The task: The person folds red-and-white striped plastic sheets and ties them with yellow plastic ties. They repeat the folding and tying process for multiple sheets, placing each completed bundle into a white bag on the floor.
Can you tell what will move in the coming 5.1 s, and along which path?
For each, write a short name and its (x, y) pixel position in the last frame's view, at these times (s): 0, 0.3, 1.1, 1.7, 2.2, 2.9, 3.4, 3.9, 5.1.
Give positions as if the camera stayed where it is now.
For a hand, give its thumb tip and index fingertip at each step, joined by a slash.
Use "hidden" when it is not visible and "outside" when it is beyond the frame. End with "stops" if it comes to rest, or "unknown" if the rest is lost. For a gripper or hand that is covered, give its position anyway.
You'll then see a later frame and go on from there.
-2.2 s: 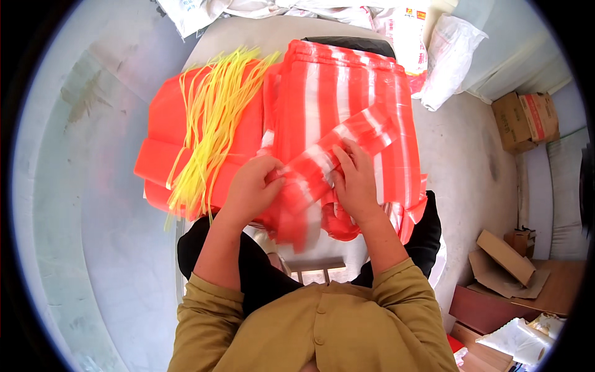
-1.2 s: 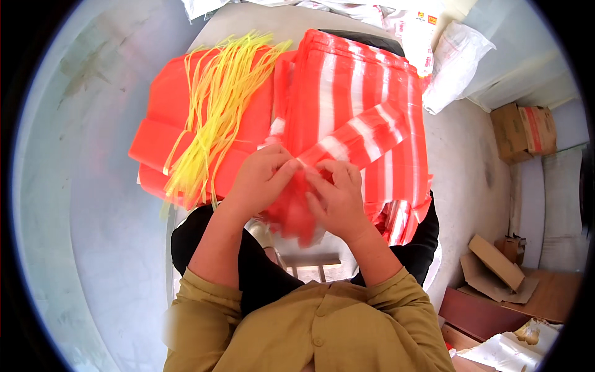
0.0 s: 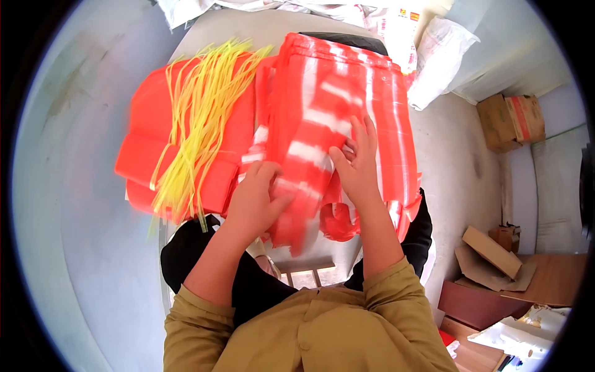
folded red-and-white striped plastic sheet: (314, 149) (302, 146) (303, 146) (303, 146) (306, 151) (310, 160) (316, 161) (310, 167) (316, 170)
left hand: (288, 196)/(278, 175) (286, 200)/(279, 160) (286, 200)/(289, 160) (281, 204)/(295, 169) (281, 214)/(293, 174) (278, 206)/(284, 175) (215, 170)/(205, 159) (257, 162)/(281, 173) (223, 161)/(219, 158)
right hand: (329, 149)/(348, 119) (310, 170)/(320, 143) (305, 162)/(315, 129) (312, 121)/(326, 90) (315, 145)/(336, 114) (310, 152)/(339, 117) (312, 151)/(344, 119) (309, 158)/(326, 127) (315, 165)/(332, 129)

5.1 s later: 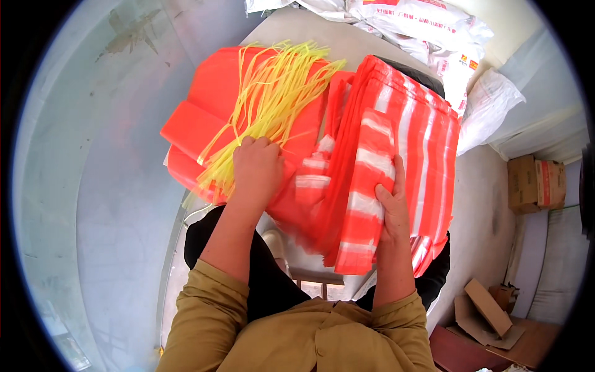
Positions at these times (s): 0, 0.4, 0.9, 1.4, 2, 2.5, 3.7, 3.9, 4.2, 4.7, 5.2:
folded red-and-white striped plastic sheet: (368, 191) (367, 191) (369, 191) (366, 191) (368, 192) (365, 191) (360, 183) (359, 181) (357, 177) (358, 177) (350, 181)
yellow plastic tie: hidden hidden hidden hidden hidden hidden (328, 126) (324, 128) (387, 185) (383, 182) (339, 139)
left hand: (279, 157)/(276, 153) (275, 153)/(272, 143) (252, 136)/(249, 135) (234, 128)/(220, 113) (255, 149)/(257, 148) (263, 164)/(255, 162) (356, 177)/(343, 152) (355, 174)/(341, 144) (348, 173)/(341, 151) (349, 173)/(342, 158) (335, 163)/(333, 153)
right hand: (372, 186)/(389, 157) (372, 185)/(390, 157) (373, 186)/(391, 158) (370, 186)/(388, 158) (371, 187)/(388, 158) (370, 186)/(387, 158) (365, 181)/(391, 152) (373, 180)/(393, 152) (393, 191)/(394, 184) (386, 176)/(375, 175) (356, 169)/(348, 158)

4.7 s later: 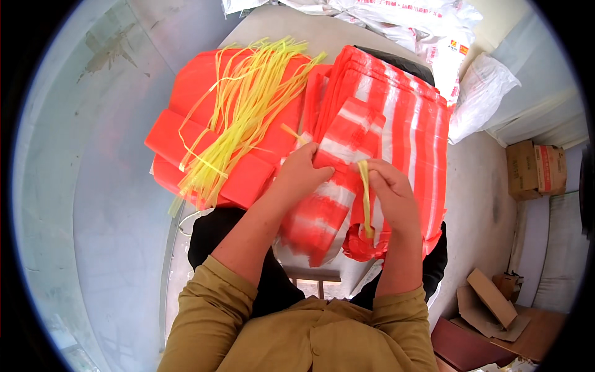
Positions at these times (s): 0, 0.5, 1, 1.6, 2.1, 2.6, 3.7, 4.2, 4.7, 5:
folded red-and-white striped plastic sheet: (340, 173) (331, 177) (326, 179) (328, 181) (331, 178) (333, 177) (334, 178) (335, 181) stops
yellow plastic tie: (364, 177) (317, 135) (311, 142) (324, 153) (333, 159) (338, 163) (338, 171) (334, 172) (343, 170) (351, 163)
left hand: (330, 170)/(324, 154) (315, 160)/(313, 149) (292, 152)/(286, 149) (320, 157)/(328, 146) (322, 160)/(320, 158) (326, 160)/(323, 158) (324, 165)/(307, 168) (322, 167)/(310, 170) (333, 171)/(336, 168) (333, 165)/(335, 155)
right hand: (367, 171)/(356, 170) (336, 165)/(327, 154) (331, 167)/(325, 154) (326, 164)/(322, 155) (333, 170)/(334, 151) (341, 168)/(337, 149) (354, 181)/(355, 178) (344, 169)/(338, 174) (332, 172)/(330, 164) (338, 166)/(334, 163)

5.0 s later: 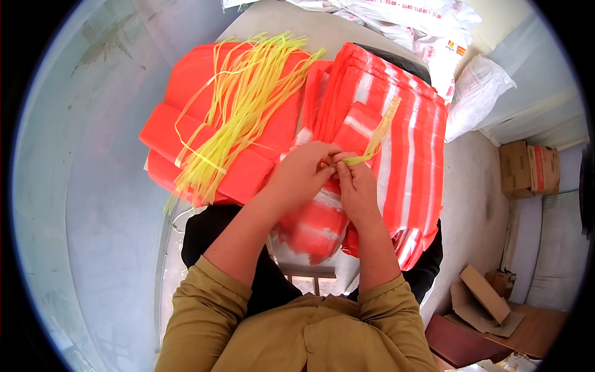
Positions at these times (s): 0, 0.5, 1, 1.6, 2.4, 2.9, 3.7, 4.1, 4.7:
folded red-and-white striped plastic sheet: (335, 181) (338, 180) (338, 179) (340, 180) (346, 196) (322, 183) (391, 220) (456, 268) (424, 301)
yellow plastic tie: (351, 160) (339, 157) (335, 160) (334, 168) (339, 178) (321, 155) (356, 194) (416, 241) (411, 287)
left hand: (335, 161)/(336, 151) (332, 161)/(325, 162) (330, 167)/(328, 165) (324, 157)/(319, 161) (328, 170)/(320, 170) (315, 152)/(320, 146) (340, 168)/(345, 135) (326, 159)/(336, 131) unknown
right hand: (339, 163)/(334, 159) (339, 169)/(339, 154) (342, 169)/(338, 155) (343, 178)/(341, 173) (356, 187)/(372, 159) (325, 206)/(348, 170) (352, 245)/(364, 208) (415, 281)/(426, 253) (402, 305)/(411, 293)

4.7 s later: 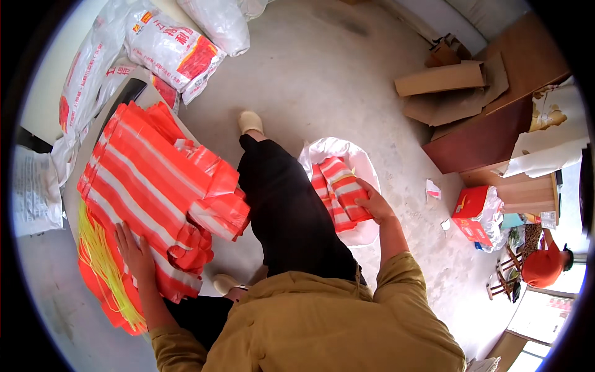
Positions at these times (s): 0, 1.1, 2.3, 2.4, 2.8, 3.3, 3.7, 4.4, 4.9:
folded red-and-white striped plastic sheet: (346, 191) (339, 188) (317, 189) (317, 189) (317, 189) hidden hidden hidden hidden
red-and-white striped plastic sheet: (144, 191) (144, 191) (144, 191) (144, 191) (144, 191) (147, 198) (146, 200) (139, 201) (140, 202)
right hand: (354, 202)/(353, 180) (325, 224)/(326, 207) (318, 161)/(318, 155) (287, 159)/(282, 152) (226, 201)/(219, 189) (213, 210)/(204, 206) (193, 207)/(171, 215) (166, 216)/(176, 213) (163, 212)/(169, 214)

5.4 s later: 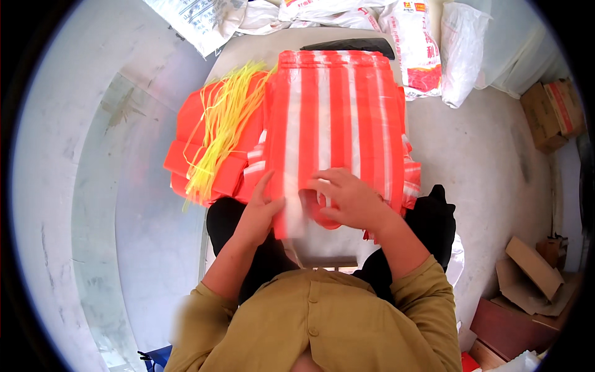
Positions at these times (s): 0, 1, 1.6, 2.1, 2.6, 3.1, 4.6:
left hand: (283, 199)/(273, 172) (289, 171)/(282, 167) (318, 196)/(334, 177) (317, 197)/(339, 180) (315, 181)/(325, 168) (317, 182)/(326, 168) (319, 207)/(339, 185)
right hand: (323, 209)/(309, 189) (343, 174)/(341, 163) (355, 188)/(347, 175) (347, 194)/(343, 187) (401, 165)/(405, 144) (393, 181)/(390, 155) (341, 179)/(339, 165)

